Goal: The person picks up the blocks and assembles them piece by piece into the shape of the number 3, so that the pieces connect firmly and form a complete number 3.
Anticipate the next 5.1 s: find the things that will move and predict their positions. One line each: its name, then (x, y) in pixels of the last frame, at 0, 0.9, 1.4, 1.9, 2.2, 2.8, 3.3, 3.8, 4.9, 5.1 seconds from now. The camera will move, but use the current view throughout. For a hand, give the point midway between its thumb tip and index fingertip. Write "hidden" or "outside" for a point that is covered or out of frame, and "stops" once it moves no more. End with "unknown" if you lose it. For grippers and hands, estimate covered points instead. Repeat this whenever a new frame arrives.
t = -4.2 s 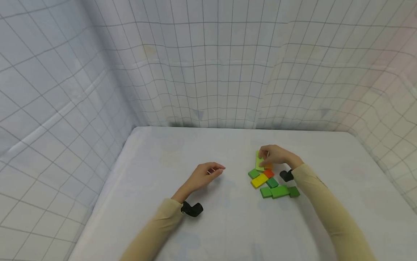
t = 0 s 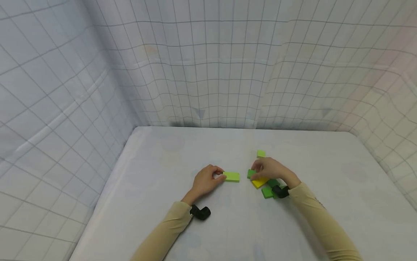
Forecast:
light green square block: (261, 154) (261, 154) (261, 154) (261, 154) (261, 154) (261, 154) (260, 154) (255, 155) (247, 166) (247, 167)
right hand: (245, 175) (239, 177) (238, 177) (237, 177) (237, 176) (258, 148) (255, 152) (250, 154) (241, 165) (241, 165)

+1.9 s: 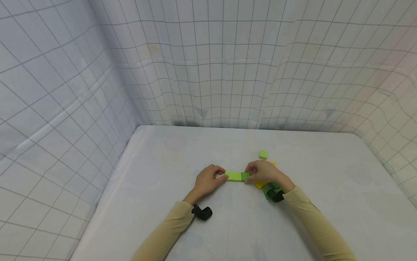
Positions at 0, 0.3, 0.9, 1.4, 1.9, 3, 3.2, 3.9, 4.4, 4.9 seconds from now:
light green square block: (263, 154) (263, 154) (263, 154) (263, 154) (257, 156) (249, 166) stops
right hand: (239, 178) (239, 176) (260, 149) (258, 153) (252, 155) (243, 165) (243, 166) (242, 167) (242, 166) (253, 169)

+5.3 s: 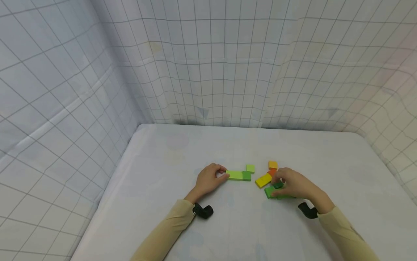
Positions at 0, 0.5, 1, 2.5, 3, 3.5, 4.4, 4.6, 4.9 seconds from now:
green square block: (270, 192) (268, 194) (253, 193) (252, 187) stops
right hand: (265, 191) (264, 197) (250, 195) (247, 188) (247, 187) (246, 187) (246, 187) (250, 183) (262, 180)

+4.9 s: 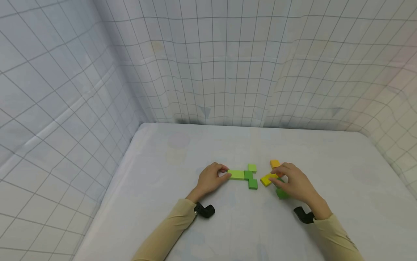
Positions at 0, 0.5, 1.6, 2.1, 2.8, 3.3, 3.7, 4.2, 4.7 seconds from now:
dark green square block: hidden (279, 184) (279, 184) (279, 184) (278, 183) (276, 187) (271, 191) (263, 195) (258, 196)
green rectangular block: (282, 194) (282, 194) (282, 194) (286, 192) (294, 192) stops
right hand: (264, 179) (267, 180) (271, 180) (275, 193) (274, 183) (271, 187) (265, 193) (258, 197) (253, 197)

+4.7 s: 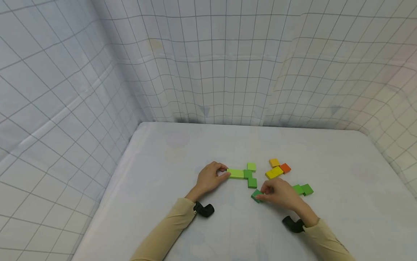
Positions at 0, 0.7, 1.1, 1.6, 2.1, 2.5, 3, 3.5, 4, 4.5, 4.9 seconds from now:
green rectangular block: (296, 190) (296, 190) (296, 190) (296, 190) (296, 190) (296, 190) (295, 191) (294, 192) (288, 196) (286, 198) (285, 198)
right hand: (252, 197) (250, 196) (250, 195) (249, 195) (250, 195) (251, 195) (262, 192) (280, 195) (274, 198) (282, 194) (282, 197)

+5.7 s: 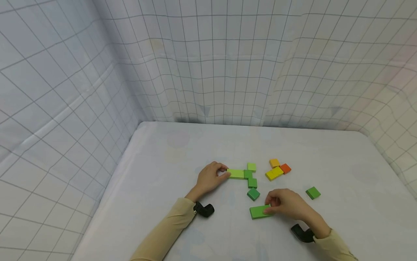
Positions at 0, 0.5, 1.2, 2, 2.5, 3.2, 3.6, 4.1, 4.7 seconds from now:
green rectangular block: (261, 212) (240, 211) (232, 203) (233, 196) (235, 196) stops
right hand: (259, 208) (238, 209) (230, 201) (232, 196) (232, 195) (235, 197) stops

